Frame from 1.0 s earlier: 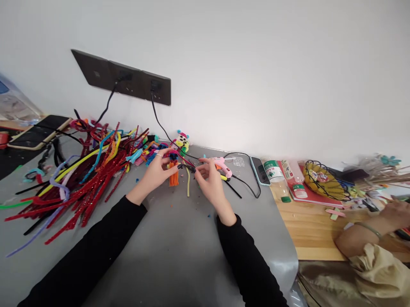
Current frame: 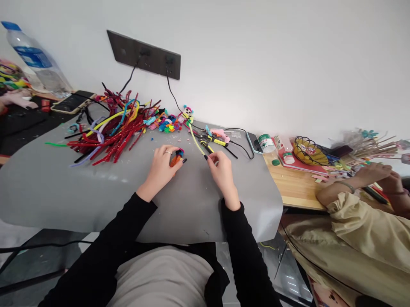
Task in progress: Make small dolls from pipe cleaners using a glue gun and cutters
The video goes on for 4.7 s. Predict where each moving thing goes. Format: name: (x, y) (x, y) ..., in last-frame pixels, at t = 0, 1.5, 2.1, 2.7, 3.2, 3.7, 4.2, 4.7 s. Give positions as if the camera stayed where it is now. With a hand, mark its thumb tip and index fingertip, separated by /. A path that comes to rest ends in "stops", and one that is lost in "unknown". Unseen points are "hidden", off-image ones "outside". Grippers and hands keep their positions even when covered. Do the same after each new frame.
pale yellow pipe cleaner: (197, 142) (200, 154) (205, 155) (209, 150) (205, 156) (211, 143) stops
left hand: (181, 159)/(180, 153) (176, 140)/(178, 143) (176, 142)/(182, 149) (178, 142)/(183, 147) (174, 143)/(180, 149) (180, 150)/(183, 159) (179, 150)/(182, 154) (179, 153)/(182, 158)
right hand: (208, 158)/(208, 161) (189, 145)/(188, 150) (185, 144)/(184, 147) (190, 143)/(188, 147) (183, 146)/(181, 150) (189, 144)/(189, 150) stops

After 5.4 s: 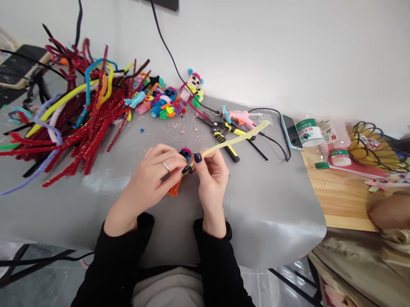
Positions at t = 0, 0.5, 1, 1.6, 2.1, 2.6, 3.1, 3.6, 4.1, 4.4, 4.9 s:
pale yellow pipe cleaner: (229, 142) (228, 155) (224, 148) (227, 162) (222, 149) (225, 150) (219, 157) (214, 159) (220, 144) (215, 145) (217, 160)
left hand: (182, 167)/(188, 171) (174, 152)/(179, 161) (176, 164)/(179, 175) (173, 152)/(178, 161) (173, 160)/(177, 169) (176, 159)/(181, 168) (170, 154)/(176, 164) (168, 150)/(170, 161) (177, 158)/(180, 167) (174, 160)/(176, 169) (170, 151)/(174, 156)
right hand: (196, 154)/(195, 162) (197, 153)/(195, 157) (189, 155)/(189, 162) (189, 155)/(190, 161) (185, 155)/(186, 161) (190, 154)/(190, 159) (188, 155)/(186, 158) (185, 154)/(184, 157) (190, 153)/(189, 159) (186, 155)/(187, 161) (186, 156)/(186, 162)

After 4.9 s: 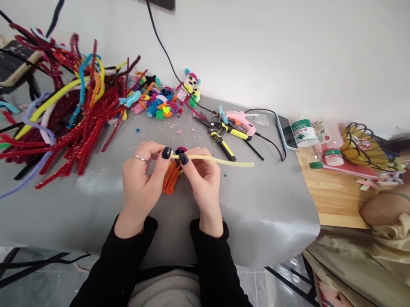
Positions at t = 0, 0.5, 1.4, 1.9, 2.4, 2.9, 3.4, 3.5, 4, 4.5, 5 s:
pale yellow pipe cleaner: (213, 159) (207, 139) (210, 131) (214, 153) (216, 145) (212, 154) (216, 155) (217, 149) (213, 154) (217, 147) (214, 140)
left hand: (166, 151)/(170, 156) (169, 162)/(173, 169) (179, 165)/(183, 176) (174, 157)/(178, 163) (173, 162)/(176, 174) (171, 156)/(176, 161) (172, 156)/(177, 163) (174, 160)/(179, 166) (166, 151)/(176, 158) (145, 156)/(149, 157) (146, 150)/(144, 165)
right hand: (182, 156)/(182, 161) (179, 157)/(182, 164) (186, 153)/(189, 163) (189, 154)/(189, 158) (189, 152)/(190, 159) (190, 155)/(190, 159) (187, 154)/(187, 161) (188, 153)/(189, 159) (191, 153)/(190, 157) (197, 152)/(192, 160) (192, 153)/(180, 154)

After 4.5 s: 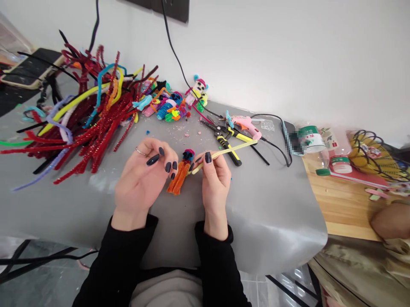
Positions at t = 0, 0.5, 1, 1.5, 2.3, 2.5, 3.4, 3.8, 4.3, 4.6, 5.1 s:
pale yellow pipe cleaner: (224, 151) (223, 144) (205, 151) (211, 155) (227, 152) (228, 150) (212, 152) (195, 166) (211, 162) (210, 159) (214, 159)
left hand: (160, 157)/(162, 158) (161, 152)/(157, 166) (162, 152)/(158, 164) (167, 152)/(161, 160) (180, 161)/(176, 170) (169, 153)/(161, 163) (172, 161)/(164, 155) (178, 166)/(157, 159) (171, 163)/(162, 157) (168, 163)/(164, 156) (183, 164)/(157, 162)
right hand: (205, 155)/(200, 162) (201, 155)/(189, 156) (182, 170)/(173, 163) (187, 168)/(179, 162) (194, 164)/(196, 168) (196, 162)/(196, 165) (192, 167)/(180, 159) (188, 172)/(174, 165) (189, 169)/(178, 164) (188, 170)/(178, 162) (191, 169)/(180, 167)

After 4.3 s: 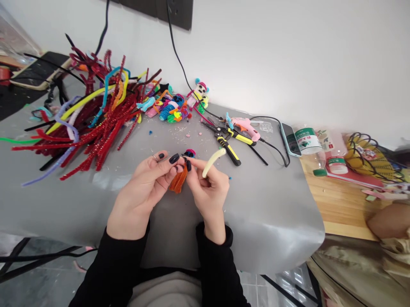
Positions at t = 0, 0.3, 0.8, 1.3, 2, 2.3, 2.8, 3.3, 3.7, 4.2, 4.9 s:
pale yellow pipe cleaner: (212, 159) (212, 157) (215, 157) (223, 158) (225, 152) (225, 150) (225, 155) (223, 151) (214, 154) (221, 172) (222, 189)
left hand: (173, 161)/(166, 155) (170, 161)/(167, 154) (186, 161)/(161, 159) (184, 159)/(168, 158) (182, 158)/(164, 157) (185, 158)/(164, 156) (189, 162)/(164, 160) (178, 151)/(169, 153) (169, 151)/(165, 147) (173, 156)/(159, 148) (167, 159)/(155, 153)
right hand: (192, 166)/(181, 162) (191, 167)/(181, 159) (193, 167)/(183, 164) (193, 167)/(186, 166) (190, 164)/(184, 159) (190, 165)/(183, 161) (190, 166)/(189, 168) (190, 162)/(186, 160) (172, 169)/(173, 168) (174, 171)/(172, 174) (171, 174)/(170, 177)

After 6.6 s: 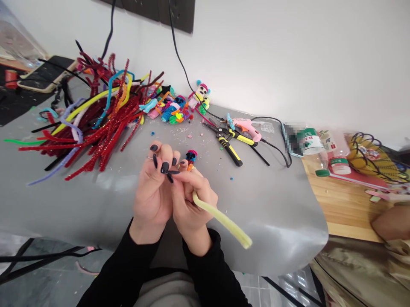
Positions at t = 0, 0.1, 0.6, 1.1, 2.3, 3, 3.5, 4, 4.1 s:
pale yellow pipe cleaner: (220, 217) (221, 217) (210, 214) (218, 202) (222, 187) (224, 211) (218, 213) (220, 215) (215, 227)
left hand: (169, 157)/(157, 154) (171, 160)/(155, 157) (167, 158)/(157, 156) (166, 156)/(161, 155) (170, 160)/(158, 159) (164, 159)/(151, 157) (165, 160)/(153, 156) (155, 159)/(148, 158) (160, 160)/(147, 161)
right hand: (175, 177)/(170, 179) (175, 177)/(170, 181) (175, 175)/(168, 179) (172, 174)/(169, 174) (168, 172)/(170, 177) (166, 179)/(169, 183) (167, 177)/(166, 179) (170, 179)/(167, 172) (170, 179)/(164, 171)

